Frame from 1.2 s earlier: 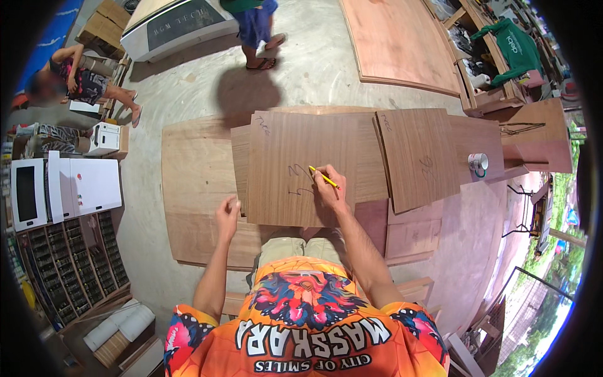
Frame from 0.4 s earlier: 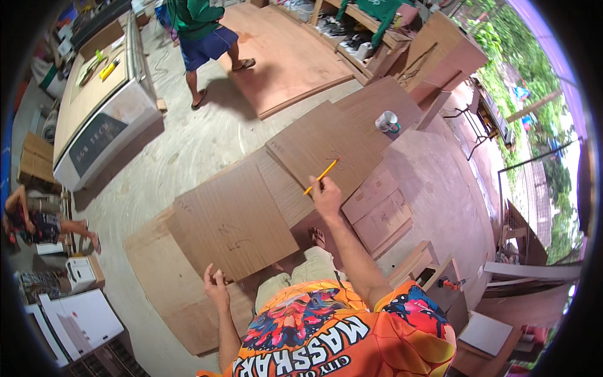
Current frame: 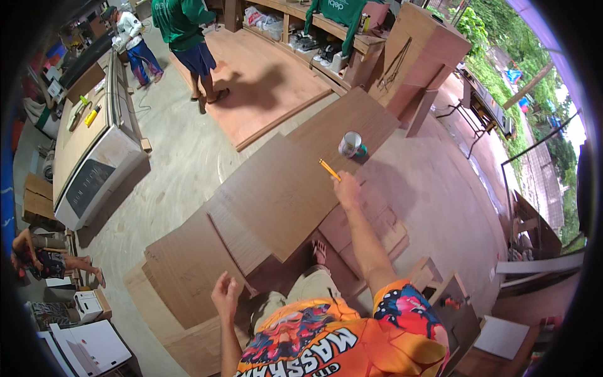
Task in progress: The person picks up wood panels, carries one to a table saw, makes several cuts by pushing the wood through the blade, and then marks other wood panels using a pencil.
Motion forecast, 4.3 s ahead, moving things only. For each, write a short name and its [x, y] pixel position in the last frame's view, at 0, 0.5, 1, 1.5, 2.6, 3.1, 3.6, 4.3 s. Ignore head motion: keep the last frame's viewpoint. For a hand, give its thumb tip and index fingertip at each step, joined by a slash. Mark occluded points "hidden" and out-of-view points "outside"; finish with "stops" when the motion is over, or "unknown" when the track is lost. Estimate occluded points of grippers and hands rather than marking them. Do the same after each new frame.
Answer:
yellow pencil: [332, 172] [332, 161] [338, 155] stops
brown wood panel marked 36: [280, 193] [280, 193] [272, 196] [274, 197] [278, 197] [278, 197] [276, 202] [275, 206]
left hand: [233, 284]/[226, 274] [267, 280]/[253, 273] [269, 246]/[255, 247] [267, 235]/[260, 241] [270, 234]/[257, 241] [265, 234]/[255, 240] [264, 243]/[255, 258] [235, 229]/[242, 245]
right hand: [331, 179]/[338, 179] [339, 175]/[342, 176] [320, 194]/[328, 186] [318, 189]/[328, 181] [327, 187]/[339, 186] [326, 194]/[338, 192] [323, 186]/[331, 187] [318, 192]/[323, 197]

